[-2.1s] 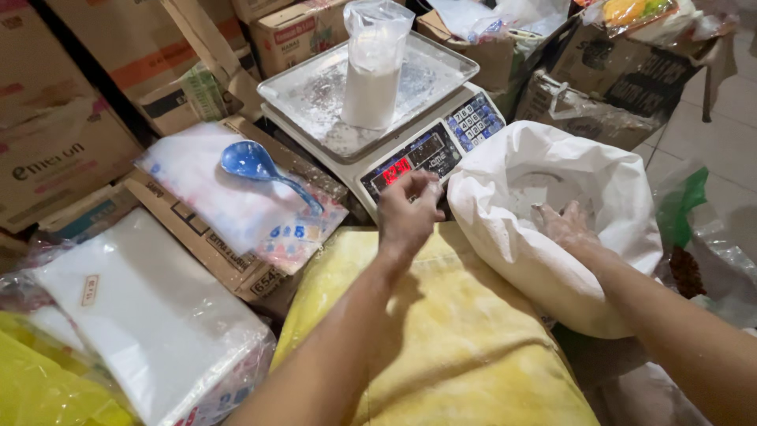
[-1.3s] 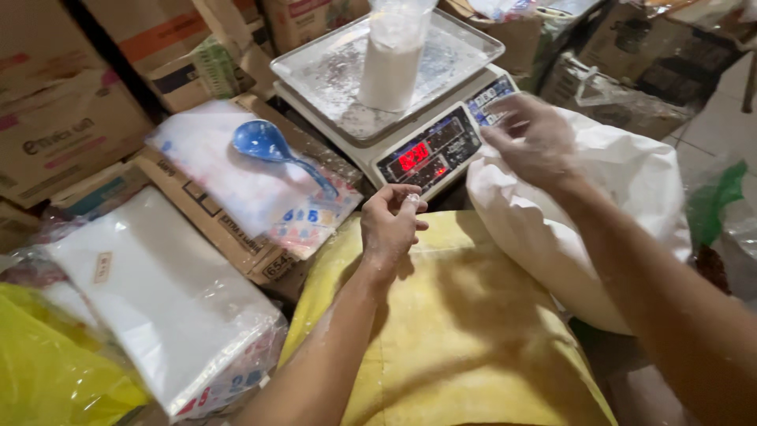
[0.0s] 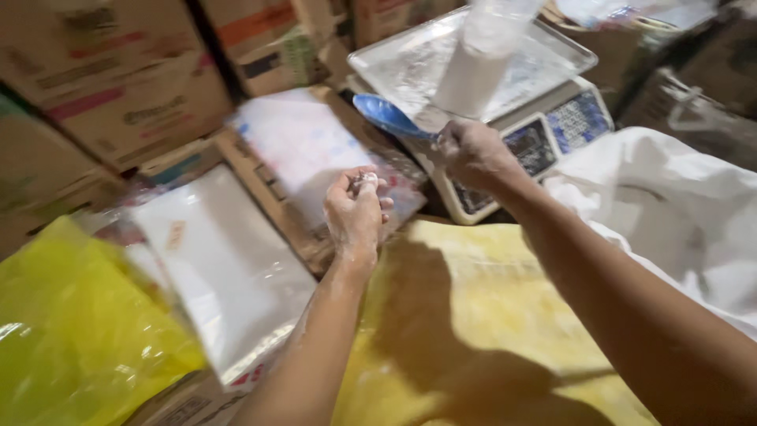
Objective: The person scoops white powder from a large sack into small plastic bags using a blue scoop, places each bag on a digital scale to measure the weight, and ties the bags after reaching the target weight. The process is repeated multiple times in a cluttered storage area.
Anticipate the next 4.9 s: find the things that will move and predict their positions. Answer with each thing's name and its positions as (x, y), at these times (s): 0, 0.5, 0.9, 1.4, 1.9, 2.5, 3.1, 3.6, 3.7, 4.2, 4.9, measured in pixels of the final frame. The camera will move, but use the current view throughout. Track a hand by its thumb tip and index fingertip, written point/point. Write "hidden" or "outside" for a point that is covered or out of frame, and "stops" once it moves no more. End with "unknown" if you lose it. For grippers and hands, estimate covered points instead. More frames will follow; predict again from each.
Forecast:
blue plastic scoop: (397, 122) (606, 162) (680, 251) (634, 253) (643, 227) (672, 260) (699, 235) (697, 113) (677, 48) outside outside
small clear bag of white powder: (480, 62) (480, 62) (480, 62) (480, 62) (480, 62) (480, 62) (480, 62) (480, 62) (480, 62) (500, 28) (497, 47)
left hand: (369, 176)/(374, 170) (556, 188)/(569, 180) (612, 193)/(621, 188) (607, 186)/(620, 181) (597, 185)/(612, 177) (609, 199)/(620, 195) (577, 212)/(593, 206) (551, 129)/(536, 130) (533, 91)/(515, 94) (482, 27)/(466, 35) outside/(462, 10)
right hand: (446, 142)/(445, 149) (670, 206)/(652, 216) (744, 287)/(737, 289) (649, 259)/(638, 259) (654, 241)/(647, 239) (704, 290)/(694, 293) outside/(741, 281) outside/(753, 172) outside/(745, 96) outside/(668, 7) (602, 11)/(621, 11)

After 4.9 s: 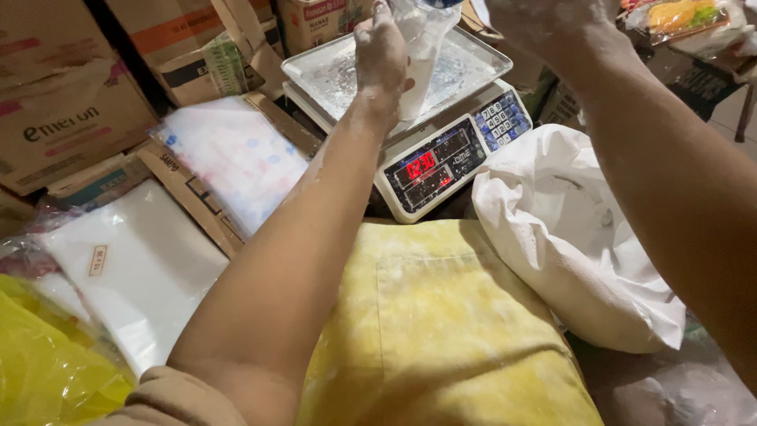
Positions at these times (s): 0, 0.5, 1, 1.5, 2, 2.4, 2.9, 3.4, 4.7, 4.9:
blue plastic scoop: (447, 4) (514, 30) (562, 161) (581, 235) (573, 226) (579, 225) (583, 225) (619, 202) hidden hidden
small clear bag of white powder: (420, 57) (429, 61) (409, 90) stops
left hand: (374, 5)/(388, 23) (395, 40)/(408, 54) (492, 129)/(487, 135) (512, 154)/(509, 154) (521, 166)/(517, 168) (514, 175)/(511, 176) (531, 192)/(529, 191) (527, 183)/(526, 179) (466, 170)/(467, 164) (474, 178)/(475, 175)
right hand: (514, 24)/(529, 24) (541, 44)/(529, 49) (568, 193)/(553, 194) (609, 236)/(600, 231) (583, 232)/(580, 226) (588, 233)/(585, 229) (606, 243)/(591, 246) (677, 229)/(662, 243) (547, 14)/(561, 34) (569, 35)/(570, 60)

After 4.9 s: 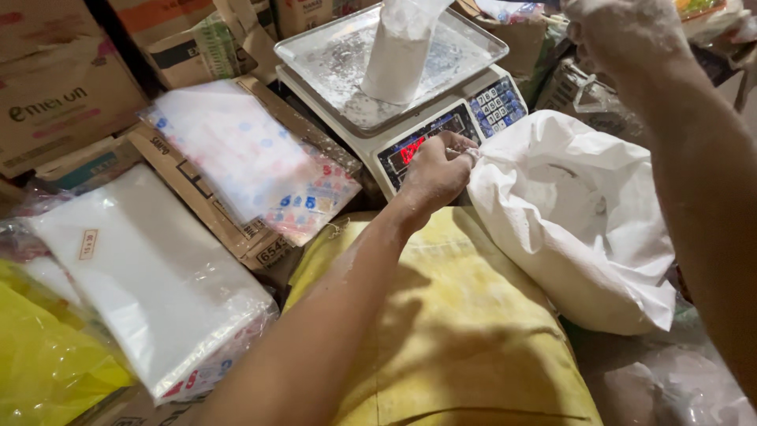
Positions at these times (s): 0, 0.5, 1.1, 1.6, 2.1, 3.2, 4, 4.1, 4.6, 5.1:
blue plastic scoop: hidden (551, 38) (549, 69) (525, 86) (323, 139) (313, 152) stops
small clear bag of white powder: (400, 52) (400, 52) (400, 52) (400, 52) (400, 52) (418, 40) (417, 43) (429, 43) (455, 175) (458, 203)
left hand: (471, 156)/(472, 154) (479, 192)/(477, 193) (474, 204)/(472, 203) (470, 206)/(467, 206) (359, 181)/(347, 173) outside/(395, 6) outside outside (435, 78)/(433, 83) (413, 140)/(408, 138)
right hand: (569, 8)/(569, 34) (577, 51)/(564, 68) (590, 87)/(582, 102) (570, 107)/(562, 122) (369, 156)/(367, 174) outside outside outside (513, 101)/(494, 82) (518, 154)/(512, 140)

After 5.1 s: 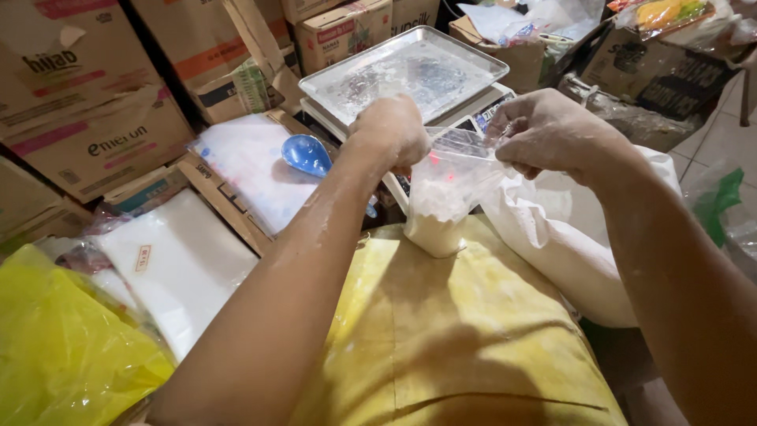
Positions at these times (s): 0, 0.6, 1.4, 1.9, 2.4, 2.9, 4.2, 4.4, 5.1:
small clear bag of white powder: (447, 199) (440, 196) (429, 204) (436, 212) (435, 211) (432, 218) (450, 207) (447, 224) (438, 239)
left hand: (408, 148)/(404, 147) (420, 133)/(428, 137) (423, 149)/(422, 119) (459, 185)/(455, 165) (431, 171)/(445, 175) (443, 175)/(446, 188) (466, 212)/(455, 202) (454, 192)/(454, 201) (471, 201)/(475, 216)
right hand: (500, 153)/(494, 142) (529, 119)/(532, 90) (446, 159)/(437, 175) (436, 158)/(429, 152) (445, 170)/(427, 169) (450, 151)/(426, 163) (497, 157)/(499, 164) (503, 140)/(503, 139) (515, 200)/(492, 210)

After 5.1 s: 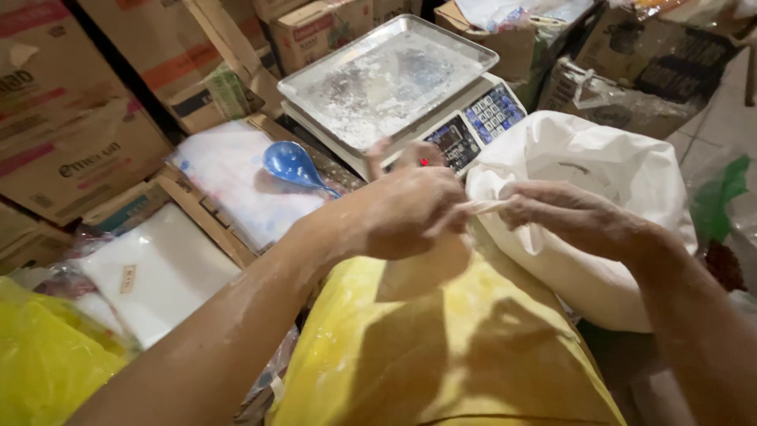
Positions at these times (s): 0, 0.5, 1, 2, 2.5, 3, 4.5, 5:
small clear bag of white powder: (428, 254) (425, 247) (421, 240) (417, 274) (406, 276) (410, 264) (423, 259) (420, 254)
left hand: (461, 211)/(467, 225) (465, 91)/(455, 108) (423, 193)/(431, 187) (400, 224)/(409, 216) (397, 209)/(380, 197) (403, 217)/(402, 209) (415, 224)/(422, 198) (409, 242)/(418, 230)
right hand: (509, 205)/(485, 216) (437, 138)/(416, 141) (449, 187)/(433, 196) (406, 220)/(414, 214) (406, 213)/(446, 189) (430, 217)/(445, 183) (425, 211)/(430, 237) (420, 210)/(421, 235)

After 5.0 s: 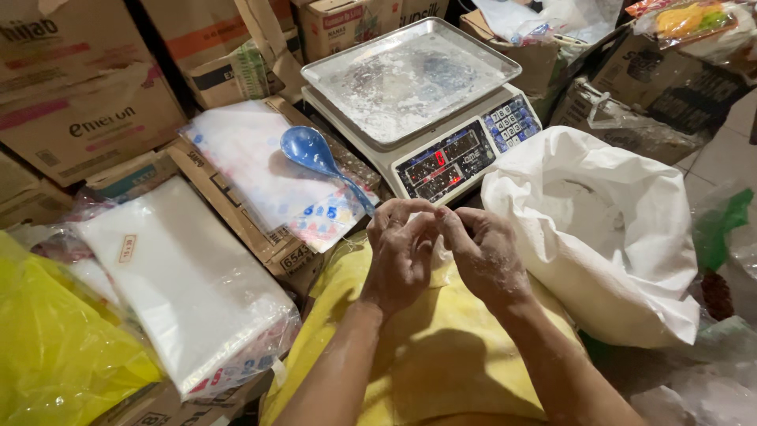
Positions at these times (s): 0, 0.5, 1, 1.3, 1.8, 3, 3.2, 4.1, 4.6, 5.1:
small clear bag of white powder: (439, 254) (443, 258) (444, 227) (490, 226) (669, 247) hidden hidden hidden hidden hidden
left hand: (430, 241)/(439, 230) (433, 224)/(435, 219) (436, 152)/(449, 170) (513, 134)/(521, 135) (752, 165)/(732, 159) outside outside outside (651, 260)/(657, 251) (481, 233)/(485, 222)
right hand: (443, 211)/(441, 236) (458, 194)/(449, 221) (448, 275)/(448, 221) (466, 240)/(451, 226) (624, 260)/(618, 226) outside outside outside (706, 264)/(728, 252) (508, 236)/(505, 223)

